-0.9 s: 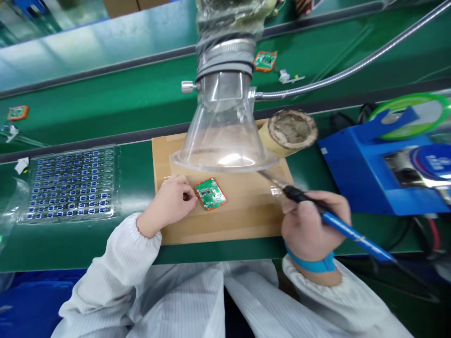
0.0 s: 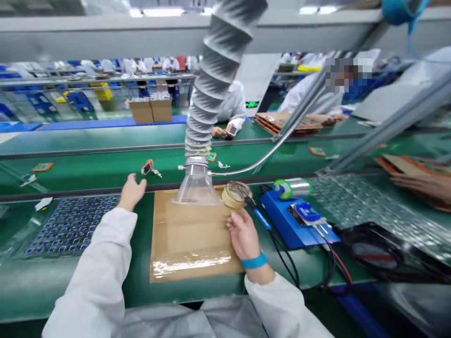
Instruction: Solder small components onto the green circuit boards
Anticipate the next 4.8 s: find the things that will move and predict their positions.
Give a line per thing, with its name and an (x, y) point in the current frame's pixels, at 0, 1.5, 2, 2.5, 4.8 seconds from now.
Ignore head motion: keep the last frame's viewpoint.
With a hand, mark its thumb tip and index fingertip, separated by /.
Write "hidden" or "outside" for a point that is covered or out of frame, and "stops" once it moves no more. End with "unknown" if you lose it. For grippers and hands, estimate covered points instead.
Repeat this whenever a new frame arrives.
green circuit board in orange frame: (211, 156) (211, 156) (211, 156) (211, 156) (153, 170)
left hand: (148, 185)/(146, 183) outside outside (159, 274)/(173, 264) (149, 165)/(148, 167)
right hand: (233, 213)/(238, 211) outside unknown

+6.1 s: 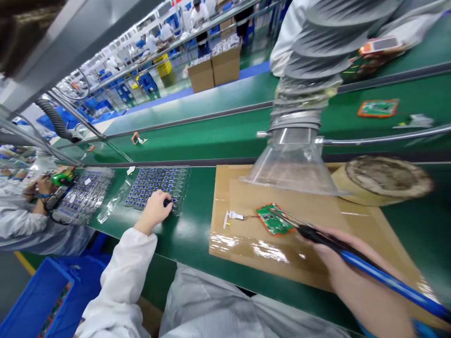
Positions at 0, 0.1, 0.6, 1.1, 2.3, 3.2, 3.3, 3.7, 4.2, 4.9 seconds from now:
blue soldering iron: (352, 258) (324, 249) (301, 249) (312, 240) (344, 269) (350, 274) (346, 272) (348, 274) (346, 273) (373, 285)
green circuit board in orange frame: (273, 219) (273, 219) (273, 224) (276, 219) (276, 224) (276, 227) (277, 226) (276, 227) stops
small blue component: (168, 201) (167, 202) (225, 213) (271, 233) (249, 220) (249, 220) (250, 220) (250, 219) (249, 219) (251, 226)
left hand: (169, 203)/(169, 202) (170, 203)/(169, 203) (221, 208)/(215, 211) (278, 240)/(276, 243) (256, 222)/(254, 230) (256, 222)/(254, 229) (257, 222)/(254, 229) (257, 222)/(256, 230) (257, 222)/(255, 230) (256, 227)/(255, 229)
right hand: (311, 241)/(311, 233) (294, 232)/(291, 221) (284, 240)/(284, 224) (281, 231)/(289, 220) (312, 249)/(316, 248) (318, 251)/(322, 250) (315, 251)/(318, 250) (316, 251)/(319, 250) (314, 250)/(318, 251) (333, 257)/(336, 255)

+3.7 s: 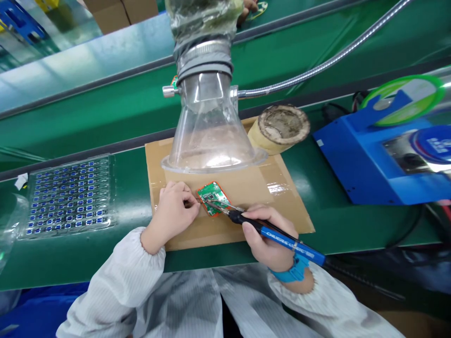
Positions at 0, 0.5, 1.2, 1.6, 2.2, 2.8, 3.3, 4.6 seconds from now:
blue soldering iron: (266, 230) (264, 231) (281, 232) (286, 232) (279, 230) (279, 235) (238, 236) (232, 241)
green circuit board in orange frame: (214, 198) (213, 198) (216, 199) (222, 201) (95, 105) outside stops
green circuit board in orange frame: (282, 23) (282, 23) (282, 23) (282, 23) (282, 23) (122, 135) (193, 231) (199, 211)
left hand: (196, 203)/(195, 212) (196, 203)/(194, 212) (196, 208)/(195, 211) (191, 207)/(190, 212) (111, 118)/(105, 114) (139, 151)/(130, 158) (187, 215)/(180, 216) (180, 219)/(175, 221)
right hand: (243, 220)/(244, 219) (241, 221)/(244, 221) (254, 220)/(257, 217) (259, 221)/(262, 218) (254, 220)/(257, 217) (255, 223)/(258, 221) (219, 235)/(217, 215) (217, 234)/(214, 222)

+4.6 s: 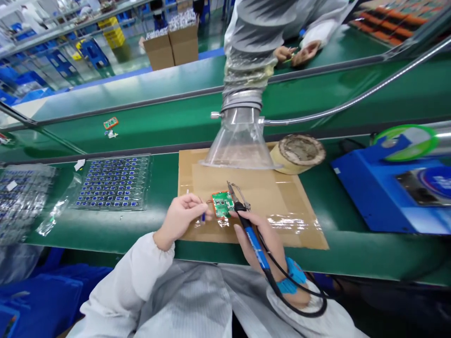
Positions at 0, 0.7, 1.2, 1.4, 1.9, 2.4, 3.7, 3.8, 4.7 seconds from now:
blue soldering iron: (249, 232) (249, 215) (256, 216) (266, 223) (265, 231) (262, 231) (290, 233) (291, 235) (278, 234)
green circuit board in orange frame: (223, 204) (229, 195) (228, 195) (227, 198) (226, 196) (226, 196) (223, 197) (215, 193) (152, 118)
small blue component: (203, 216) (220, 214) (200, 205) (201, 201) (201, 200) (202, 201) (202, 202) (196, 192) (153, 129)
left hand: (209, 204)/(201, 209) (225, 219)/(221, 221) (214, 206)/(213, 212) (209, 203)/(209, 209) (209, 203)/(209, 209) (210, 202)/(209, 209) (205, 204)/(204, 207) (205, 197)/(200, 199) (125, 193)/(129, 198)
right hand: (236, 226)/(236, 214) (225, 212)/(235, 202) (235, 209)/(241, 201) (246, 213)/(249, 205) (245, 221)/(245, 218) (244, 222)/(245, 219) (268, 221)/(268, 219) (268, 221)/(268, 219) (258, 223)/(261, 224)

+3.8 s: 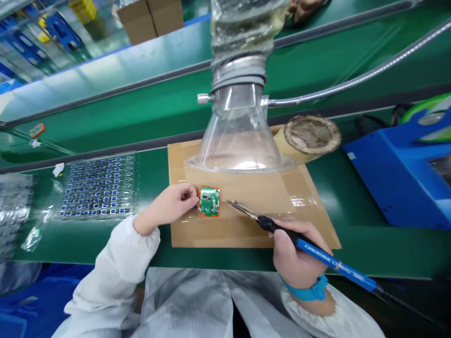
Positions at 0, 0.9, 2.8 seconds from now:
blue soldering iron: (302, 244) (286, 245) (347, 175)
green circuit board in orange frame: (209, 201) (128, 110) (128, 110)
small blue component: (188, 197) (131, 124) (131, 124)
left hand: (199, 201)/(193, 204) (109, 203)/(115, 206) (187, 172)/(184, 178)
right hand: (273, 228)/(273, 225) (261, 231)/(265, 232) unknown

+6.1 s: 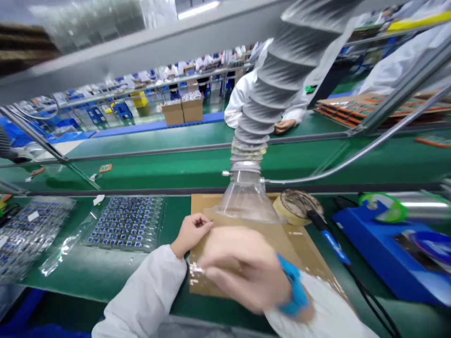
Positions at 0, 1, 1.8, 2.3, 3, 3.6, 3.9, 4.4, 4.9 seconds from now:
small blue component: hidden (213, 228) (212, 229) (206, 232) (203, 234) (204, 234) (205, 236) (204, 234) (206, 237)
left hand: (213, 222)/(209, 226) (216, 230)/(218, 233) (215, 227)/(215, 234) (215, 231)/(216, 237) (217, 233)/(219, 235) (215, 234)/(216, 239) (218, 235)/(218, 238) (216, 234)/(216, 242) (222, 243)/(217, 249)

